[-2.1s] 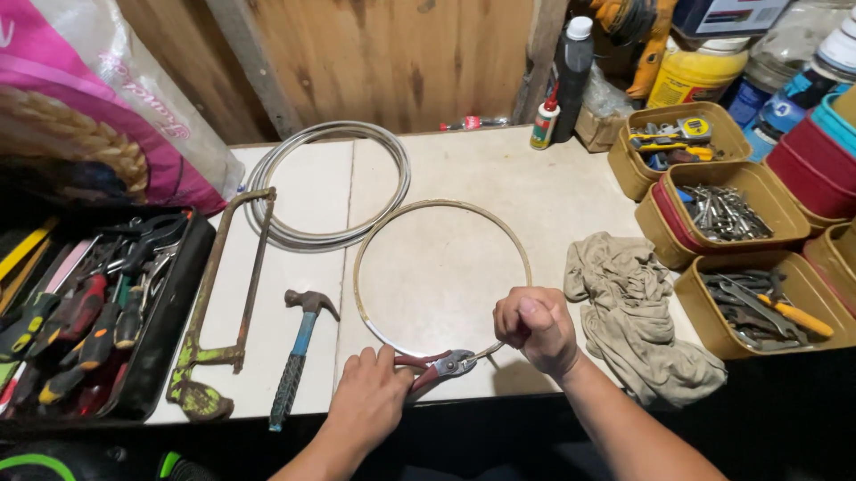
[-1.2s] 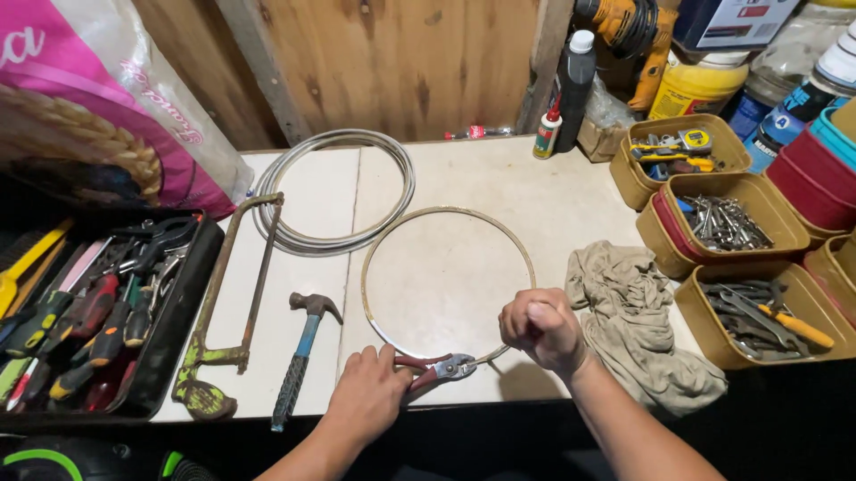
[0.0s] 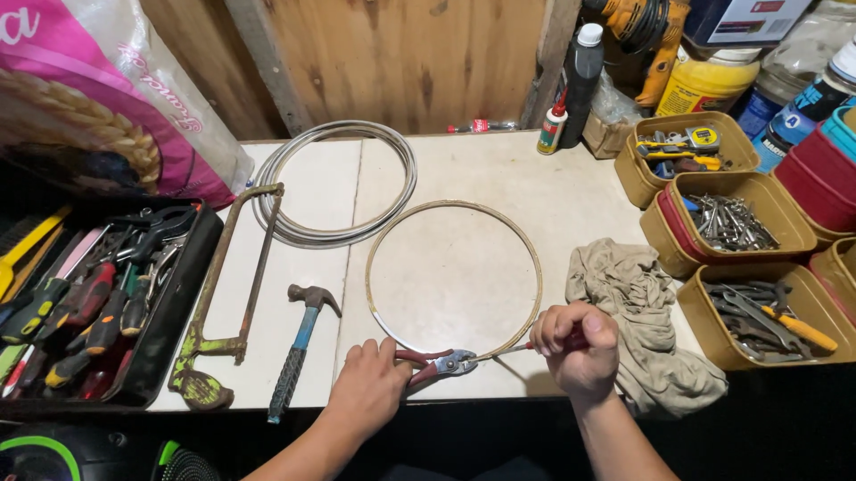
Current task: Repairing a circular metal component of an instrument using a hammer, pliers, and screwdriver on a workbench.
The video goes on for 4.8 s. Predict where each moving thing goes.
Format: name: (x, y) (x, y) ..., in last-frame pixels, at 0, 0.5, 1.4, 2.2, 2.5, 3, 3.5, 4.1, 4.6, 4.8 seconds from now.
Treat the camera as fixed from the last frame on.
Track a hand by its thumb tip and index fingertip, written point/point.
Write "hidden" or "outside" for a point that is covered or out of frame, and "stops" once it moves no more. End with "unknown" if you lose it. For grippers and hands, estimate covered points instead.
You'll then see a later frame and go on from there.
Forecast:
red-handled pliers: (432, 367) (434, 368) (405, 358) (320, 337) (330, 336) (329, 334) (355, 340) (356, 315) stops
blue-handled claw hammer: (300, 345) (300, 345) (300, 345) (300, 345) (300, 345) (300, 345) (300, 345) (301, 348) (372, 374) (434, 394)
red-handled screwdriver: (538, 345) (528, 342) (566, 349) (519, 351) (516, 351) (518, 352) (521, 353) (524, 354) (512, 355) (513, 355)
left hand: (395, 376)/(400, 374) (398, 376)/(402, 375) (381, 396)/(382, 380) (315, 375)/(297, 339) (346, 364)/(339, 349) (368, 367)/(380, 349) (393, 376)/(391, 373) (304, 365)/(290, 344) (378, 395)/(376, 370) (432, 418)/(432, 383)
right hand: (588, 320)/(561, 339) (562, 329)/(556, 346) (637, 333)/(609, 348) (558, 323)/(541, 338) (557, 326)/(540, 341) (557, 332)/(541, 347) (567, 330)/(548, 346) (562, 328)/(545, 341) (538, 323)/(525, 333) (530, 327)/(521, 337)

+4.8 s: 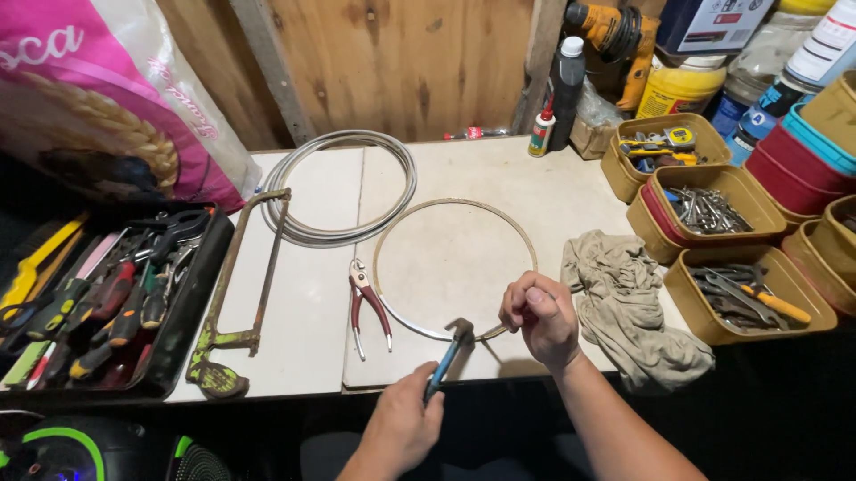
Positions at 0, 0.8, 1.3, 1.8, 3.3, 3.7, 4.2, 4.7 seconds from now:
blue-handled claw hammer: (440, 373) (443, 371) (443, 370) (428, 345) (366, 336) (402, 374) (445, 363) (445, 361)
red-handled screwdriver: (512, 323) (512, 320) (512, 318) (519, 301) (493, 306) (491, 307) (497, 309) (517, 309)
left hand: (440, 394)/(438, 364) (443, 397)/(437, 365) (442, 394)/(437, 365) (432, 366)/(430, 339) (366, 365)/(360, 331) (396, 406)/(396, 369) (432, 408)/(439, 362) (433, 403)/(438, 361)
right hand: (527, 296)/(519, 308) (532, 290)/(520, 303) (536, 289)/(523, 303) (493, 285)/(504, 302) (500, 267)/(480, 287) (497, 271)/(479, 288) (500, 280)/(484, 298) (536, 277)/(516, 292)

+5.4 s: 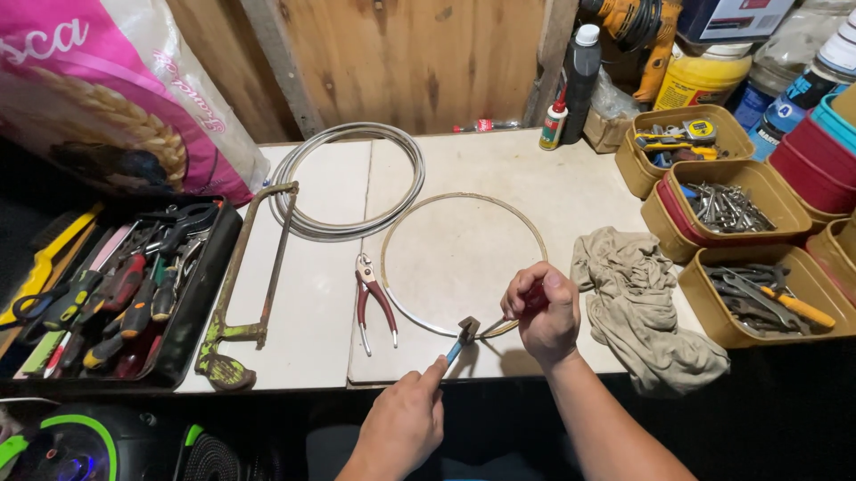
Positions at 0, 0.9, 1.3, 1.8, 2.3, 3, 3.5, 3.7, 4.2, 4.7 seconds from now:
blue-handled claw hammer: (449, 358) (450, 357) (449, 356) (447, 357) (444, 287) (474, 270) (476, 307) (421, 297) (439, 355) (451, 352)
red-handled screwdriver: (523, 307) (526, 308) (526, 307) (523, 305) (515, 299) (506, 296) (500, 297) (499, 291) (501, 294) (515, 315)
left hand: (438, 398)/(441, 358) (436, 398)/(441, 357) (437, 398)/(441, 358) (437, 396)/(441, 357) (433, 339)/(434, 284) (446, 356)/(451, 298) (442, 383)/(464, 313) (414, 343)/(410, 293) (434, 387)/(433, 353) (434, 396)/(444, 354)
right hand: (546, 277)/(525, 291) (551, 276)/(528, 291) (551, 276)/(527, 291) (548, 275)/(523, 289) (488, 280)/(497, 299) (478, 281)/(491, 299) (472, 282)/(492, 306) (469, 278)/(486, 297) (473, 277)/(485, 298) (498, 297)/(497, 316)

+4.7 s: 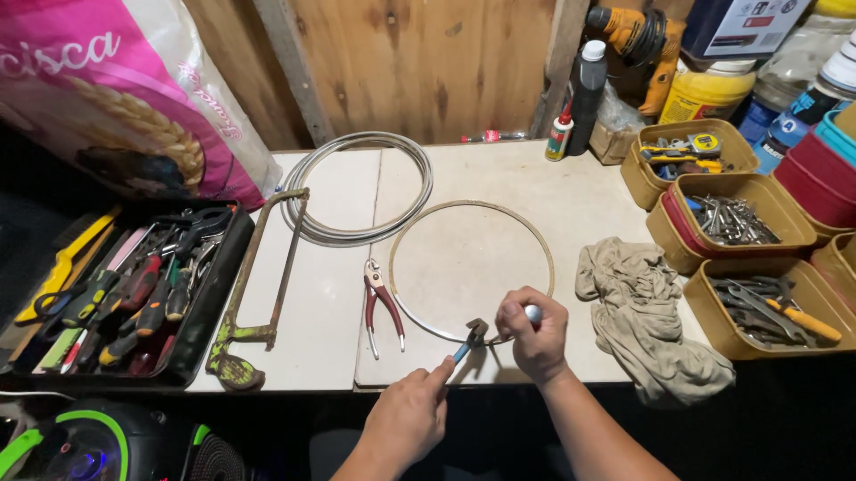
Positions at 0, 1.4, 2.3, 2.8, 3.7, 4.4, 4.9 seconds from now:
blue-handled claw hammer: (457, 357) (444, 358) (450, 358) (443, 359) (441, 365) (345, 305) (334, 312)
red-handled screwdriver: (522, 321) (549, 324) (557, 323) (544, 327) (537, 332) stops
left hand: (441, 400)/(451, 359) (437, 392)/(436, 357) (441, 397)/(444, 362) (436, 391)/(439, 359) (431, 400)/(432, 368) (353, 337)/(344, 309) (463, 357)/(459, 342)
right hand: (506, 302)/(504, 321) (593, 291)/(583, 307) (606, 293)/(598, 308) (584, 299)/(576, 315) (569, 308)/(563, 323) (561, 313)/(555, 331) (563, 313)/(560, 329)

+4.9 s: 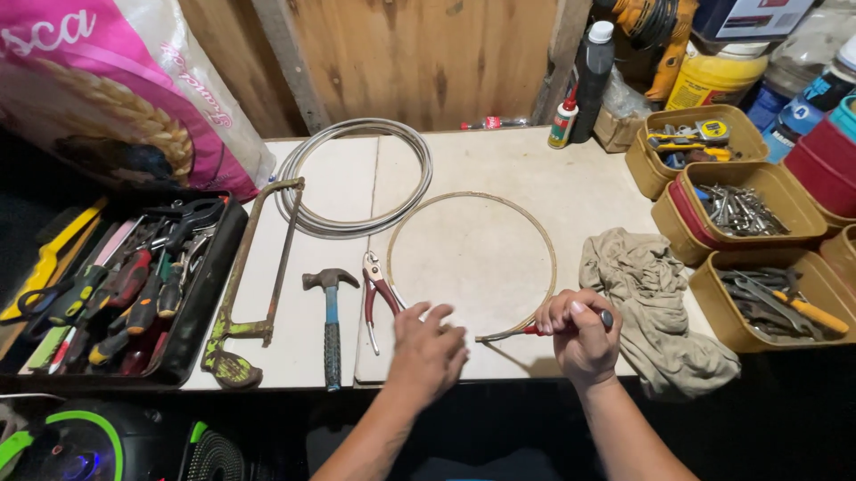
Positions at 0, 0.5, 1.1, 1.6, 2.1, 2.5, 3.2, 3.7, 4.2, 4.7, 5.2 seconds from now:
blue-handled claw hammer: (332, 323) (332, 323) (332, 323) (332, 323) (333, 272) (448, 330) (437, 292) (351, 299) (332, 337) stops
red-handled screwdriver: (539, 329) (542, 327) (527, 326) (538, 327) (507, 304) (487, 301) (488, 295) (493, 307) (505, 330) (534, 332) (533, 329)
left hand: (466, 350)/(462, 335) (480, 342)/(476, 343) (467, 344)/(477, 340) (362, 324)/(332, 291) (339, 305)/(320, 271) (424, 381)/(429, 320) (414, 352)/(408, 308) (350, 334)/(344, 298) (389, 335)/(376, 320) (384, 298)/(363, 287) (388, 327)/(373, 322)
right hand: (572, 307)/(569, 323) (577, 303)/(571, 320) (546, 300)/(540, 317) (514, 305)/(516, 329) (482, 285)/(485, 302) (461, 286)/(469, 290) (462, 284)/(477, 301) (493, 295)/(475, 309) (508, 305)/(496, 319) (549, 290)/(534, 328) (544, 287)/(529, 318)

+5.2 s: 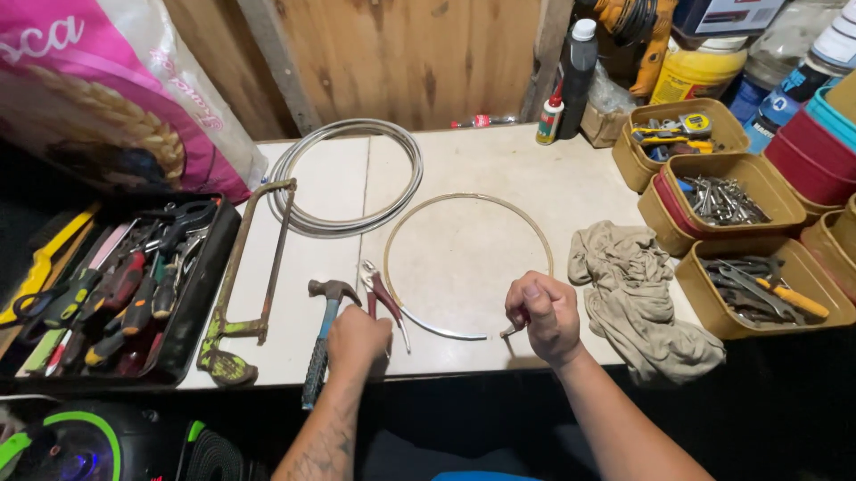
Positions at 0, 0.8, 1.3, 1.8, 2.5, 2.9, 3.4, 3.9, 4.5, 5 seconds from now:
red-handled pliers: (380, 297) (366, 322) (443, 349) (454, 351) (431, 350) (433, 340) (440, 326) (448, 359) (435, 357) (438, 356)
red-handled screwdriver: (518, 322) (510, 323) (503, 325) (505, 323) (513, 325) (524, 309) (562, 312) (544, 328) (510, 321) (514, 311)
brass-colored split metal ring: (468, 266) (468, 266) (468, 266) (468, 266) (452, 265) (442, 270) (473, 257) (478, 255) (433, 257) (448, 254)
left hand: (380, 325)/(366, 320) (391, 349)/(390, 331) (421, 379)/(428, 364) (437, 378)/(429, 365) (412, 391)/(412, 377) (411, 382)/(417, 362) (424, 369)/(427, 349) (435, 402)/(436, 396) (437, 387)/(433, 400) (436, 381)/(431, 398)
right hand: (527, 280)/(515, 311) (513, 278)/(506, 309) (506, 278)/(504, 310) (509, 277)/(505, 310) (536, 304)/(526, 330) (555, 271)/(543, 292) (625, 279)/(597, 296) (601, 302)/(578, 316) (511, 297)/(509, 290) (528, 279)/(524, 275)

